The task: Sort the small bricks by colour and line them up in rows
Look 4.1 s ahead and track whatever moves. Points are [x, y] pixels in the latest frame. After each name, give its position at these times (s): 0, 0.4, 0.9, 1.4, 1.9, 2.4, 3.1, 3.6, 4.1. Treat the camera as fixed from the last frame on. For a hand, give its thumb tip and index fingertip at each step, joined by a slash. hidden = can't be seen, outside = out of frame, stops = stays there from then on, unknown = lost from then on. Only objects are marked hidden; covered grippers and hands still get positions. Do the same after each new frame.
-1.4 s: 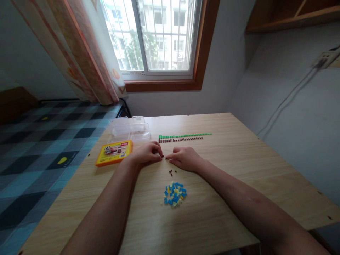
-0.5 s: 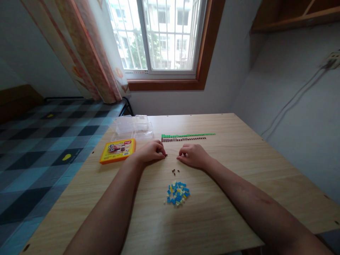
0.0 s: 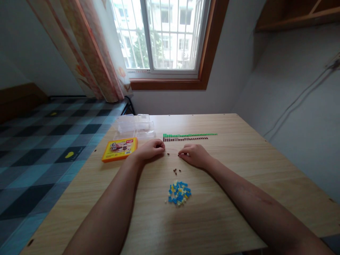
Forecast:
small brown brick: [179, 156] [196, 137] [210, 137] stops
small brown brick: [168, 154] [168, 154] [168, 154] [168, 154] [168, 154] [174, 154] [196, 162] [195, 162] [217, 139]
left hand: [163, 152]/[163, 152] [162, 150]/[162, 151] [164, 148]/[163, 149] [165, 148]/[164, 149] [166, 149]/[165, 149] [174, 153]/[175, 154] [174, 147]/[174, 149] stops
right hand: [181, 155]/[179, 156] [198, 138]/[196, 139] [211, 137]/[210, 137] [210, 137]/[209, 138] [210, 137]/[209, 138] [192, 142]/[190, 144] [199, 159]/[196, 159] [199, 161]/[195, 163] [218, 138]/[217, 139]

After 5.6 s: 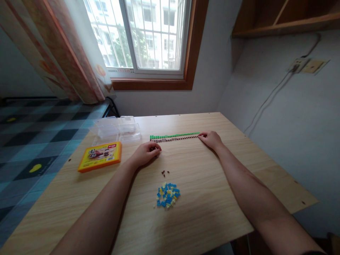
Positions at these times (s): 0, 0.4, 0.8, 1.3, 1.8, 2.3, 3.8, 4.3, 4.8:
small brown brick: hidden hidden [157, 157] [157, 157] [157, 157] [160, 160] [162, 160] [201, 131] [201, 136]
left hand: [160, 151]/[161, 153] [160, 151]/[161, 152] [153, 153]/[156, 152] [157, 157]/[158, 157] [161, 154]/[163, 154] [158, 160]/[162, 158] [159, 159]/[157, 158] stops
right hand: [199, 137]/[199, 136] [199, 137]/[198, 135] [197, 135]/[196, 134] [185, 143]/[182, 143] [177, 149]/[174, 150] [173, 155]/[169, 156] [163, 161]/[164, 163] [200, 132]/[199, 132] [201, 136]/[200, 137]

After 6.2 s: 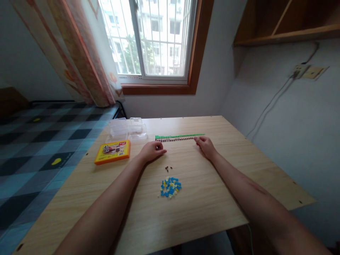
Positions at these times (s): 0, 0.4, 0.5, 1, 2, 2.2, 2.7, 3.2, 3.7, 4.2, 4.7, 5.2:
small brown brick: [172, 168] [172, 168] [172, 168] [172, 167] [173, 167] [176, 165] [199, 145] [202, 137] stops
left hand: [166, 151]/[161, 152] [167, 159]/[166, 161] [167, 161]/[166, 162] [167, 167]/[166, 166] [168, 165]/[168, 167] [168, 166]/[168, 168] [167, 167]/[168, 169] [167, 166]/[169, 170] [167, 166]/[169, 169] [167, 167]/[169, 170] [168, 166]/[170, 169] [162, 157]/[163, 156]
right hand: [194, 138]/[198, 144] [179, 157]/[178, 157] [180, 158]/[177, 157] [178, 169]/[172, 168] [177, 168]/[174, 171] [179, 165]/[177, 168] [201, 145]/[199, 146] [204, 138]/[203, 137] [205, 138]/[202, 137] [205, 138]/[203, 137] [206, 137]/[204, 135] [183, 157]/[177, 157]

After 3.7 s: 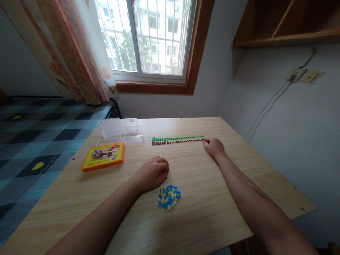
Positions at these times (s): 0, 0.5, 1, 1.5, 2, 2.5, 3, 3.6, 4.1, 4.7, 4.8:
small brown brick: [167, 174] [167, 174] [167, 174] [167, 174] [170, 173] [198, 149] [204, 139] stops
left hand: [166, 172]/[167, 176] [165, 173]/[167, 176] [167, 172]/[168, 176] [160, 162]/[161, 162] [160, 159]/[160, 159] [160, 160]/[159, 159] [160, 160]/[159, 159] [160, 160]/[159, 159] [162, 168]/[165, 168] [163, 171]/[165, 174] [162, 170]/[165, 172]
right hand: [204, 140]/[202, 139] [204, 140]/[202, 139] [206, 140]/[203, 138] [183, 162]/[177, 162] [178, 173]/[172, 176] [200, 149]/[198, 150] [206, 140]/[204, 139] [206, 140]/[203, 139] [205, 140]/[202, 137] [171, 180]/[166, 181] [171, 180]/[167, 181]

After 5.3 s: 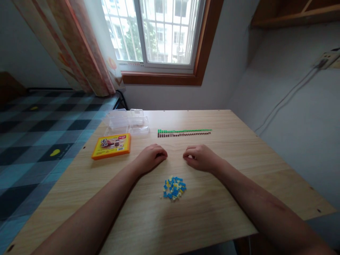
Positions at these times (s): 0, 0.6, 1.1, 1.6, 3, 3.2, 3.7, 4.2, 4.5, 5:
small brown brick: [184, 157] [214, 133] [213, 135] [214, 135] [213, 133] stops
left hand: [166, 157]/[167, 159] [163, 157]/[165, 158] [163, 157]/[165, 159] [163, 156]/[165, 159] [163, 156]/[165, 158] [163, 156]/[165, 158] [163, 156]/[165, 158] [163, 157]/[165, 158] [164, 158]/[166, 160] [162, 150]/[164, 151]
right hand: [188, 157]/[185, 160] [215, 134]/[213, 133] [213, 134]/[213, 134] [216, 135]/[214, 135] [216, 134]/[213, 133] [216, 134]/[212, 133] [214, 133]/[211, 132] [215, 133]/[211, 132] [215, 131]/[211, 129] [180, 162]/[170, 162]

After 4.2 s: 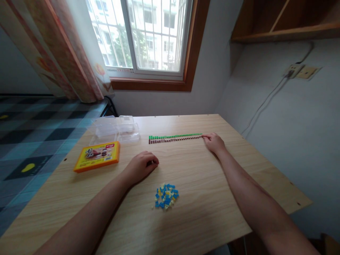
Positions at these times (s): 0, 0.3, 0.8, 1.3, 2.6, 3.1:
small brown brick: hidden hidden [158, 169] [173, 160] [204, 136] [204, 137]
left hand: [155, 165]/[157, 166] [156, 166]/[158, 167] [153, 158]/[155, 159] [147, 148]/[153, 155] stops
right hand: [205, 137]/[202, 136] [205, 136]/[201, 134] [172, 169]/[162, 170] [178, 162]/[175, 162] [206, 137]/[205, 138] [205, 137]/[204, 138]

